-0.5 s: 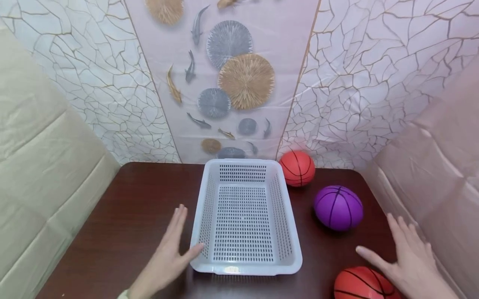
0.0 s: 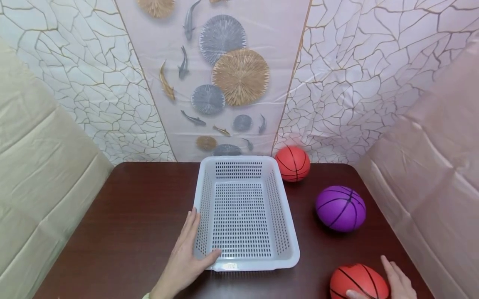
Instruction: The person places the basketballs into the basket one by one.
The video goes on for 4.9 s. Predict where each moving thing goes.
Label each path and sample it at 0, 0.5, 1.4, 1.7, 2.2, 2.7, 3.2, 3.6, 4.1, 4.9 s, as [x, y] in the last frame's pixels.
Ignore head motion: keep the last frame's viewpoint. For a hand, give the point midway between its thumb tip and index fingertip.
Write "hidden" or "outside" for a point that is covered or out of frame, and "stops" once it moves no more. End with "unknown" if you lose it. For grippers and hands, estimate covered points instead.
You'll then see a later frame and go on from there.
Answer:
small red basketball: [359, 285] [356, 283] [341, 251] [327, 230] [294, 218] [257, 225] [221, 190] stops
right hand: [373, 268] [362, 272] [349, 234] [337, 216] [300, 208] [258, 217] [273, 214] [335, 192] [347, 199] [356, 203]

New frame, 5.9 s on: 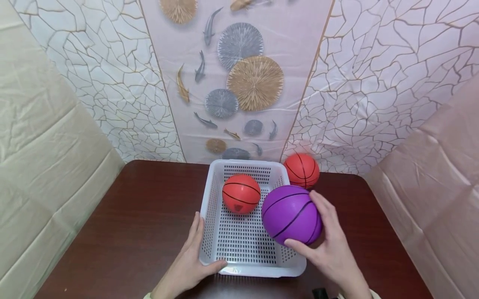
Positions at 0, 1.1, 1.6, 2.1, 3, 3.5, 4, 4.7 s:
purple basketball: [292, 216] [263, 239] stops
red basketball: [302, 171] [302, 171] [302, 171] [302, 171] [301, 171] [303, 172] [305, 166] [297, 154]
right hand: [303, 218] [303, 209] [325, 182] [314, 164] [307, 164] [313, 165] [316, 160] [308, 150]

